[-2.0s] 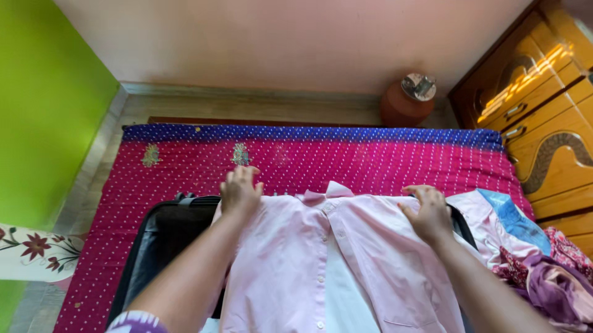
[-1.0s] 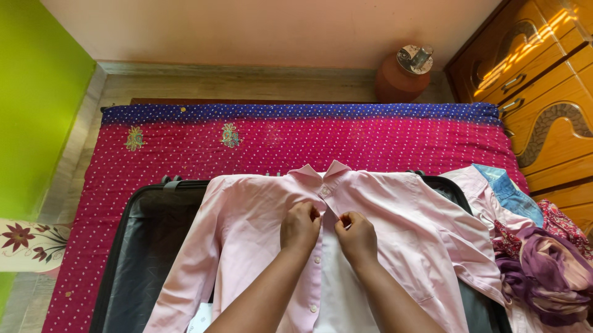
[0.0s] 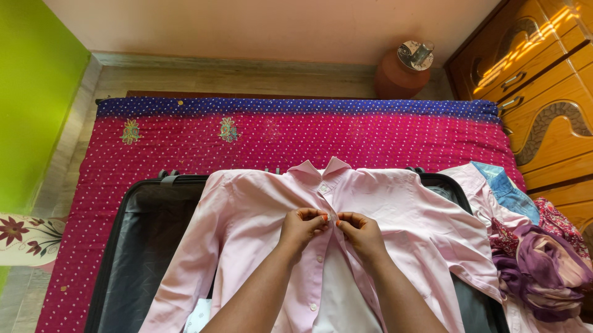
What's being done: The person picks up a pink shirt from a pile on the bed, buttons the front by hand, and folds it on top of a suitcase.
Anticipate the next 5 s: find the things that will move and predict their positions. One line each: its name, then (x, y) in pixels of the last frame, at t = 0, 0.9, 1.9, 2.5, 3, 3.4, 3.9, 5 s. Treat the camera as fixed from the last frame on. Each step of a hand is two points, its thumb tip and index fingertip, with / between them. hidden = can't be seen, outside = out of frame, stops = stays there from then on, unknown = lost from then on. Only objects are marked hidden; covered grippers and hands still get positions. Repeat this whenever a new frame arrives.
light pink long-sleeved button-up shirt: (332, 260) (332, 258) (332, 260) (331, 261) (331, 260) (331, 260) (332, 269) (339, 278)
left hand: (325, 217)/(326, 216) (329, 217)/(328, 217) (327, 219)/(329, 219) (329, 220)/(329, 220) (324, 221)/(322, 216) (312, 252)/(311, 250) (325, 265)/(318, 264) (336, 277)/(335, 277)
right hand: (339, 222)/(335, 218) (337, 222)/(333, 217) (336, 220)/(334, 221) (337, 221)/(334, 221) (338, 222)/(335, 223) (348, 248)/(349, 244) (342, 263)/(345, 260) (348, 280)/(342, 274)

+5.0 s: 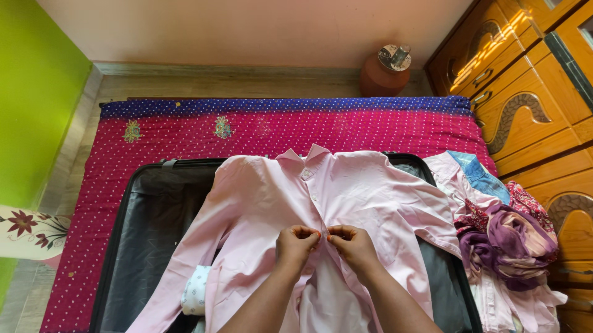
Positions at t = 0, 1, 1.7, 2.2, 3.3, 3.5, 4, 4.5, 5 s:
light pink long-sleeved button-up shirt: (322, 240) (323, 240) (320, 240) (320, 239) (320, 239) (321, 238) (320, 242) (320, 257) (318, 256)
left hand: (318, 234)/(317, 235) (318, 234)/(321, 232) (320, 235)/(318, 232) (318, 236)/(318, 234) (319, 234)/(319, 230) (311, 243)/(315, 231) (313, 303)/(301, 292) (313, 323)/(314, 319) (311, 280)/(313, 276)
right hand: (329, 238)/(324, 234) (335, 235)/(326, 232) (328, 239)/(323, 232) (327, 235)/(324, 235) (329, 234)/(325, 237) (329, 240)/(325, 237) (326, 283)/(340, 277) (347, 279)/(345, 269) (333, 291)/(329, 282)

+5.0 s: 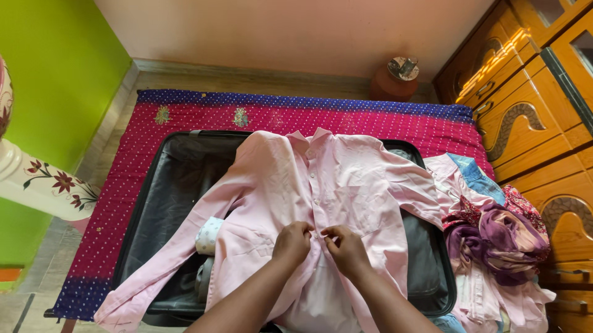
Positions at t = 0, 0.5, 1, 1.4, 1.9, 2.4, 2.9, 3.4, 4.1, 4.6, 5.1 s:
left hand: (309, 231)/(311, 229) (317, 234)/(313, 233) (320, 228)/(316, 229) (320, 226)/(316, 224) (318, 226)/(318, 226) (319, 227)/(320, 228) (321, 221)/(321, 229) (321, 231)/(319, 227) (322, 226)/(321, 225) (321, 225)/(323, 226) (315, 236)/(321, 235)
right hand: (327, 239)/(325, 232) (321, 236)/(330, 233) (336, 231)/(335, 230) (330, 231)/(329, 227) (328, 233)/(328, 229) (328, 235)/(327, 230) (328, 234)/(325, 227) (329, 231)/(324, 227) (327, 223)/(330, 226) (330, 225)/(328, 227) (323, 233)/(327, 230)

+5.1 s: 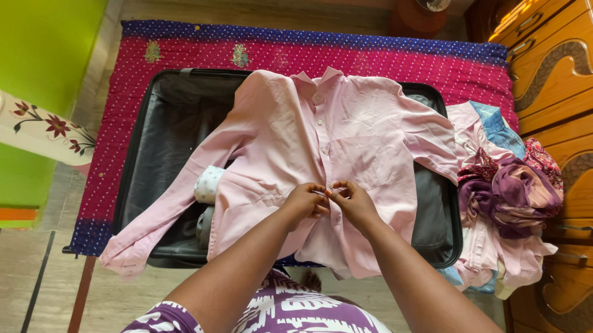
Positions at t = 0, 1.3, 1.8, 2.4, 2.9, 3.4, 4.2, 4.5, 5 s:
light pink long-sleeved button-up shirt: (324, 162) (331, 191) (325, 213) (329, 200) (324, 213) (320, 207) (328, 191) stops
left hand: (321, 196)/(327, 194) (273, 259)/(278, 241) (290, 312)/(292, 292) (275, 305)/(277, 287) outside/(311, 309) (316, 257)/(317, 249) (320, 239)/(318, 235) (319, 240)/(315, 235) (324, 240)/(321, 238)
right hand: (329, 194)/(333, 189) (401, 247)/(395, 239) (375, 297)/(371, 278) (401, 310)/(394, 291) outside/(340, 322) (349, 280)/(341, 268) (332, 244)/(335, 237) (325, 247)/(335, 240) (336, 242)/(338, 242)

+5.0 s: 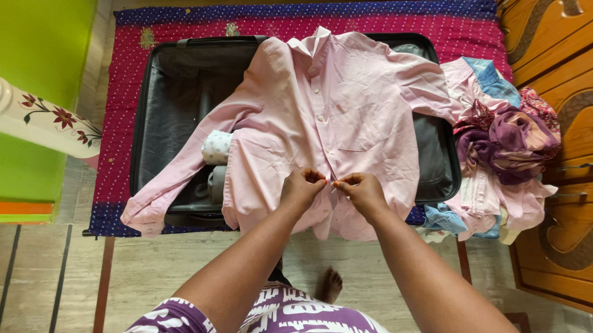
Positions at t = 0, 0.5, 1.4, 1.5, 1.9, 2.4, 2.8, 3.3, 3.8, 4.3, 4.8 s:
left hand: (325, 181)/(322, 181) (320, 179)/(315, 179) (329, 180)/(325, 180) (331, 179)/(328, 179) (334, 179)/(334, 179) (333, 174)/(334, 179) (333, 182)/(332, 176) (334, 181)/(334, 177) (334, 179)/(335, 180) (334, 195)/(334, 185) (327, 234)/(337, 227)
right hand: (336, 184)/(339, 185) (334, 186)/(340, 182) (344, 176)/(343, 176) (344, 178)/(342, 176) (344, 184)/(341, 178) (343, 182)/(339, 179) (344, 181)/(339, 179) (343, 179)/(341, 183) (347, 179)/(343, 182) (339, 183)/(340, 185) (342, 213)/(345, 203)

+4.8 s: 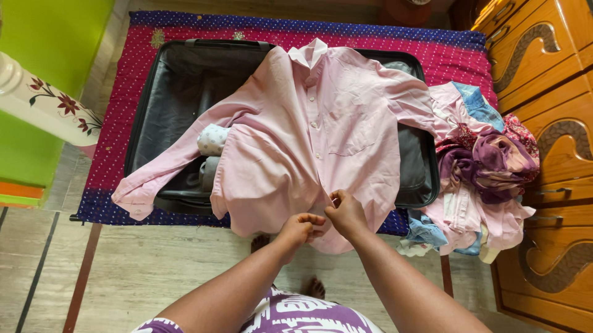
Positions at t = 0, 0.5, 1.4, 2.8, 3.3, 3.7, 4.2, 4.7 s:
light pink long-sleeved button-up shirt: (316, 144) (316, 150) (317, 163) (301, 160) (308, 157) (311, 158) (312, 157) (310, 153)
left hand: (312, 228)/(322, 222) (303, 205)/(297, 203) (314, 212)/(312, 206) (307, 191)/(309, 188) (315, 183)/(316, 183) (318, 185)/(319, 180) (320, 180)/(317, 180) (312, 171)/(319, 177)
right hand: (328, 208)/(332, 199) (338, 221)/(334, 212) (334, 215)/(331, 207) (324, 198)/(321, 190) (330, 190)/(324, 183) (328, 180)/(326, 184) (328, 178)/(327, 184) (322, 183)/(325, 183)

